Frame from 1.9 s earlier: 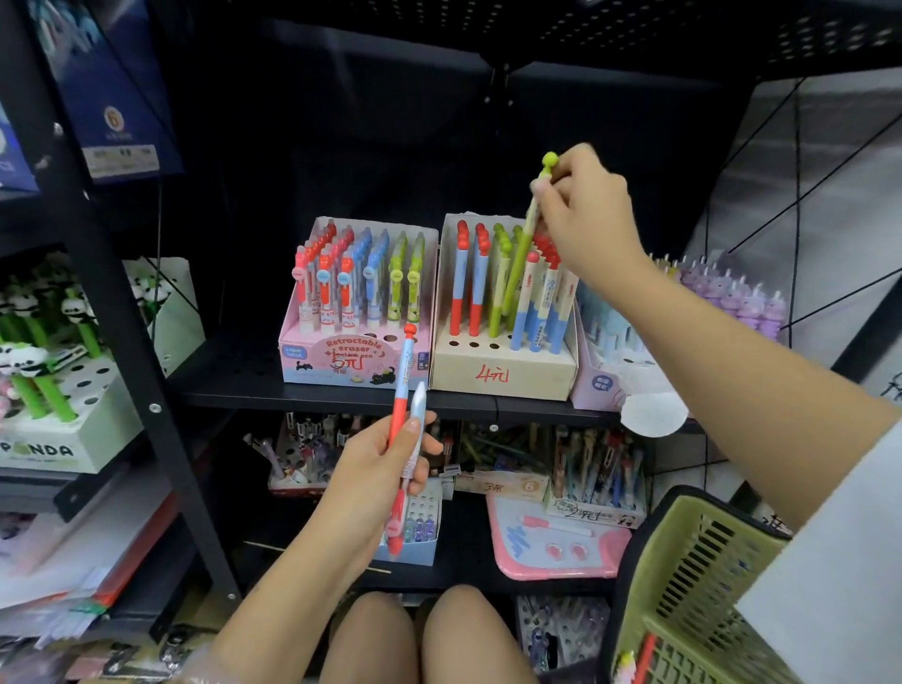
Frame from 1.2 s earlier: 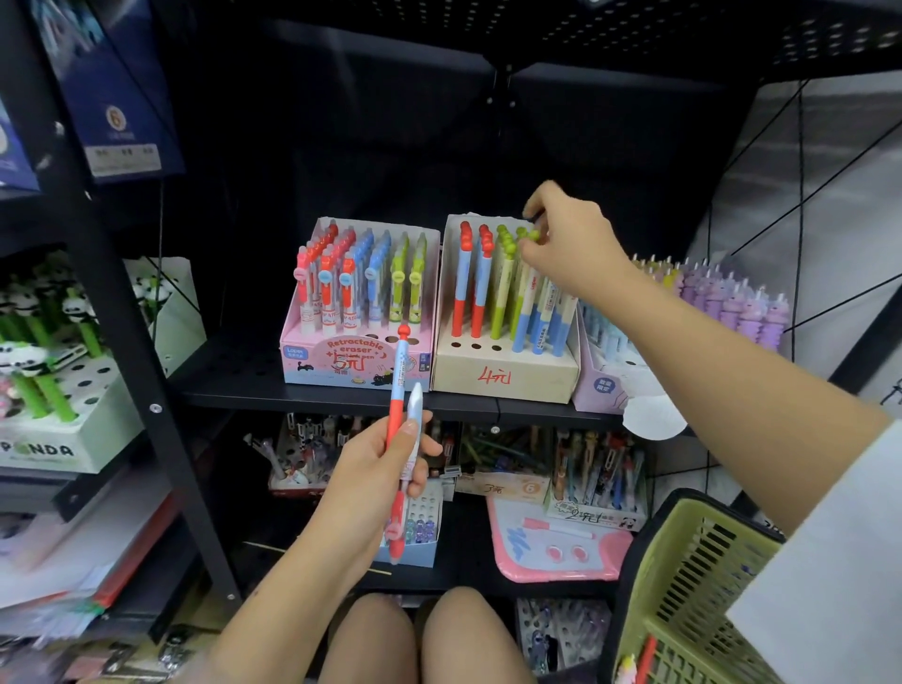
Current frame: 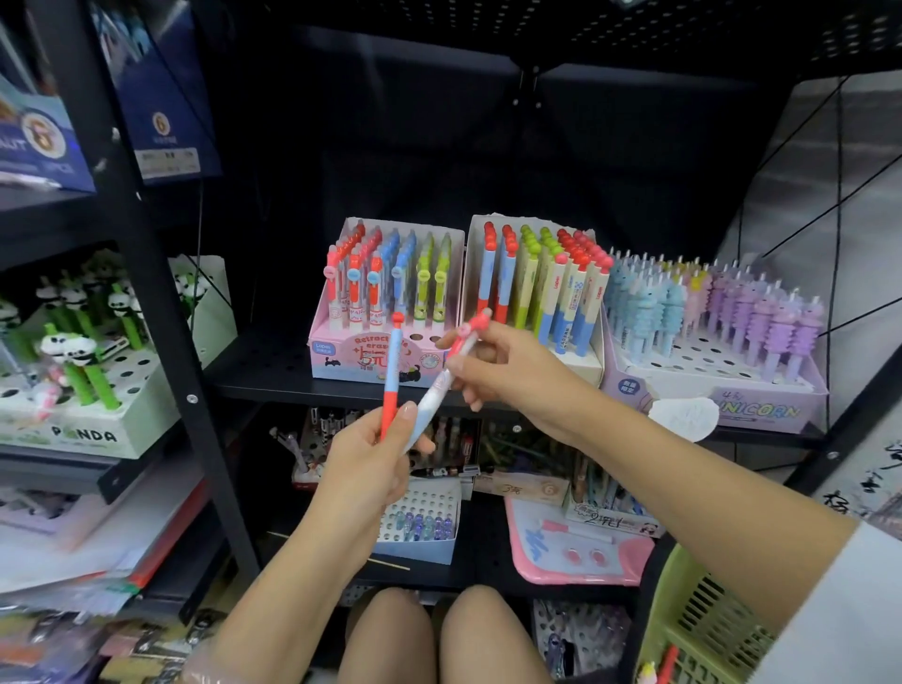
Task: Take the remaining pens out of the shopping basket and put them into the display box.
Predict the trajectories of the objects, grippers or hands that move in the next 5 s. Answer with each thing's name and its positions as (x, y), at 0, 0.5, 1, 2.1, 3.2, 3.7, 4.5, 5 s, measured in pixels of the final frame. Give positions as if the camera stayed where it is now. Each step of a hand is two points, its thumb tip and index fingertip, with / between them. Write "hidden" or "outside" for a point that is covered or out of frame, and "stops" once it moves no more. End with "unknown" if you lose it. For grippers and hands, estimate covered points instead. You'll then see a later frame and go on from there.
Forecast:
red and blue ball-top pen: (390, 384) (354, 395) (362, 396) (487, 293) hidden hidden hidden (484, 294)
pink-capped white eraser pen: (444, 378) (424, 270) (397, 292) stops
red-capped white eraser pen: hidden hidden hidden hidden outside outside outside (713, 528)
green and cream ball-top pen: hidden hidden hidden hidden outside outside outside (706, 563)
left hand: (409, 401)/(426, 429) (352, 404)/(382, 401) (354, 403)/(377, 405) (416, 415)/(429, 391) (750, 649)/(789, 660) (738, 646)/(777, 657) (736, 635)/(775, 646) (694, 544)/(696, 532)
right hand: (442, 359)/(438, 354) (421, 243)/(426, 254) (380, 293)/(413, 322) (492, 264)/(499, 260) outside outside outside (670, 498)/(649, 515)

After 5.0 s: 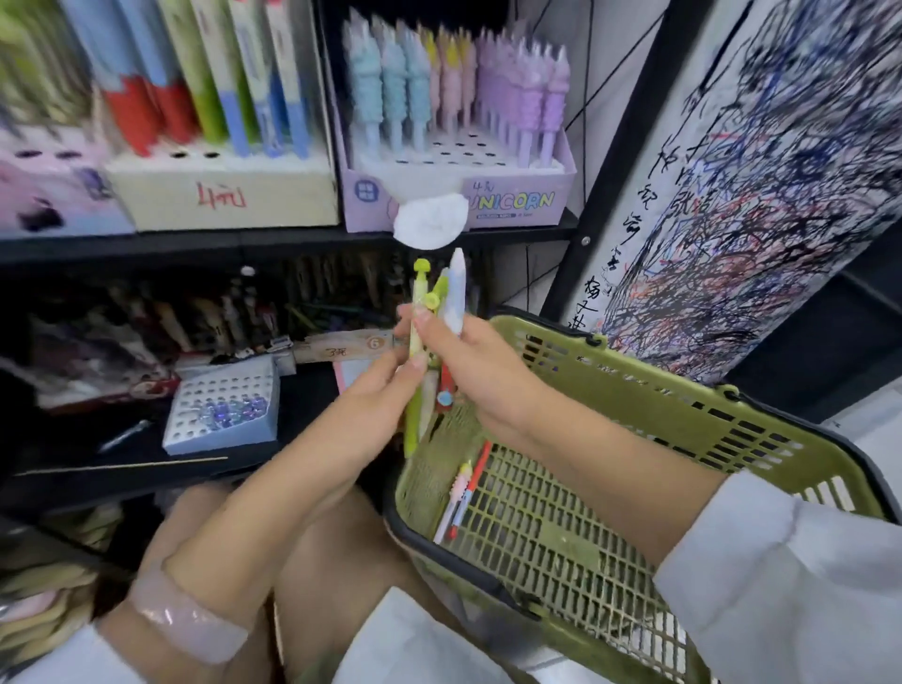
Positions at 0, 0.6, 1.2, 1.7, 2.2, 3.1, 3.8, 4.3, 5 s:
red-capped white eraser pen: (452, 327) (189, 285) (47, 205) outside outside stops
green-capped eraser pen: (431, 353) (161, 293) outside outside outside (28, 69) stops
green and cream ball-top pen: (416, 360) (110, 328) outside outside outside outside (151, 22) (178, 5) (185, 59)
left hand: (430, 347)/(444, 337) (167, 296)/(192, 321) (57, 282)/(18, 306) outside outside outside (104, 238)/(99, 192) (110, 264)/(101, 217) (133, 264)/(132, 212)
right hand: (411, 307)/(388, 329) (228, 282)/(174, 221) (6, 224)/(50, 229) outside outside/(22, 100) outside/(35, 43) outside outside (187, 29)/(193, 56)

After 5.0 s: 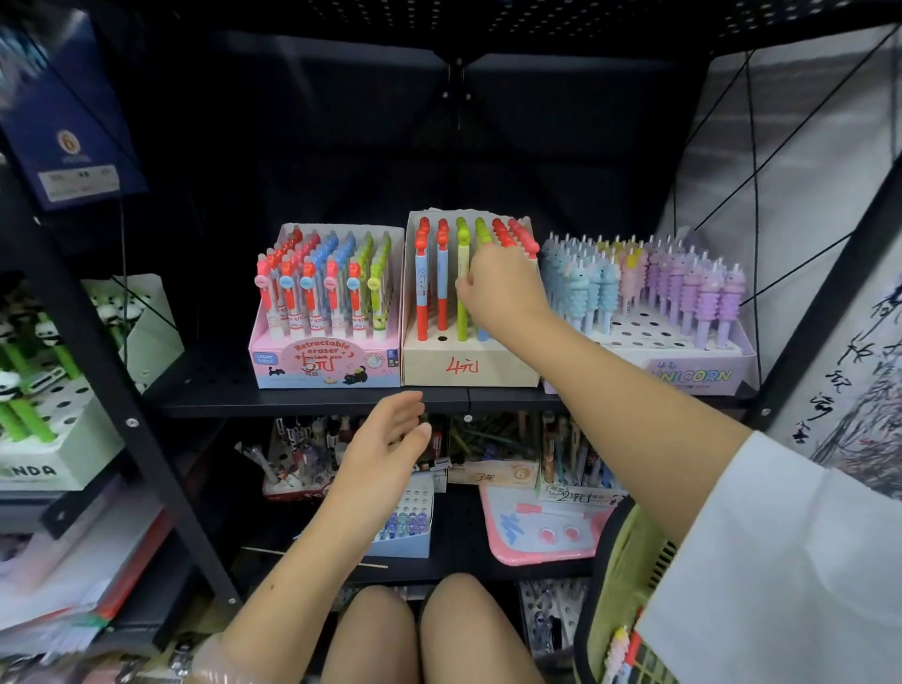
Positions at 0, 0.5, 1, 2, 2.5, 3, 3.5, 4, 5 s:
red and blue ball-top pen: (629, 657) (629, 657) (629, 657) (631, 506) (519, 479) (444, 343) (455, 267) (447, 283) (447, 283)
pink unicorn pen: (615, 656) (615, 656) (615, 656) (573, 479) (442, 439) (413, 387) (387, 377) (397, 354) (660, 263)
left hand: (424, 421)/(427, 385) (558, 496)/(567, 463) (632, 578)/(652, 560) (575, 515)/(593, 517) (450, 470)/(441, 481) (423, 406)/(425, 436) (371, 400)/(384, 418) (386, 380)/(400, 393) (607, 341)/(606, 299)
right hand: (470, 270)/(479, 291) (639, 470)/(639, 485) (617, 669)/(622, 672) (603, 478)/(587, 499) (499, 427)/(482, 459) (441, 354)/(433, 356) (451, 264)/(459, 271) (422, 304)/(432, 340) (668, 227)/(687, 227)

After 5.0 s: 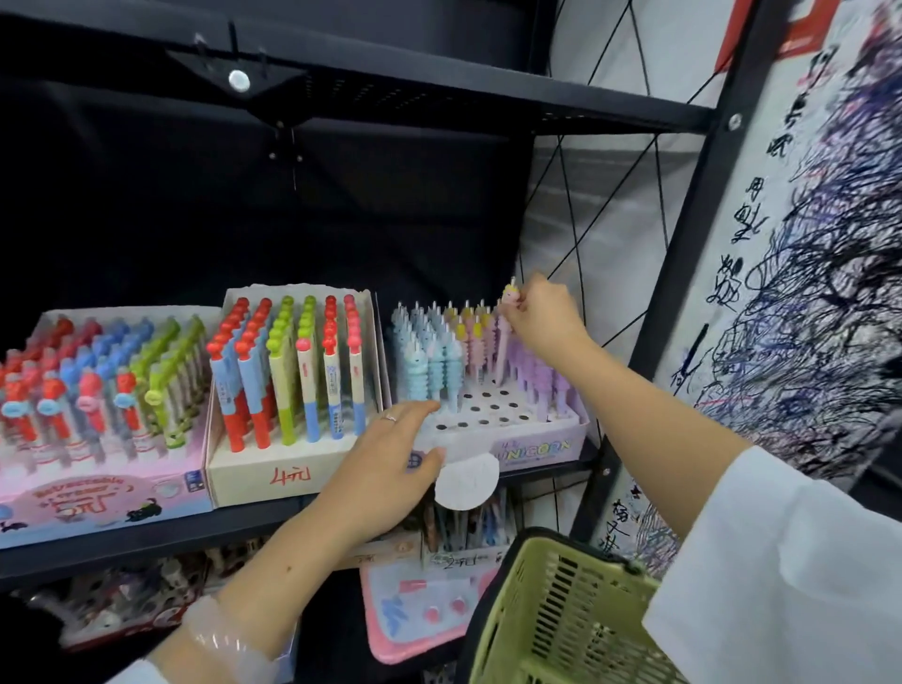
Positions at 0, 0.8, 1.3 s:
right hand: (504, 301)/(521, 300) (489, 311)/(503, 294) (499, 310)/(521, 330)

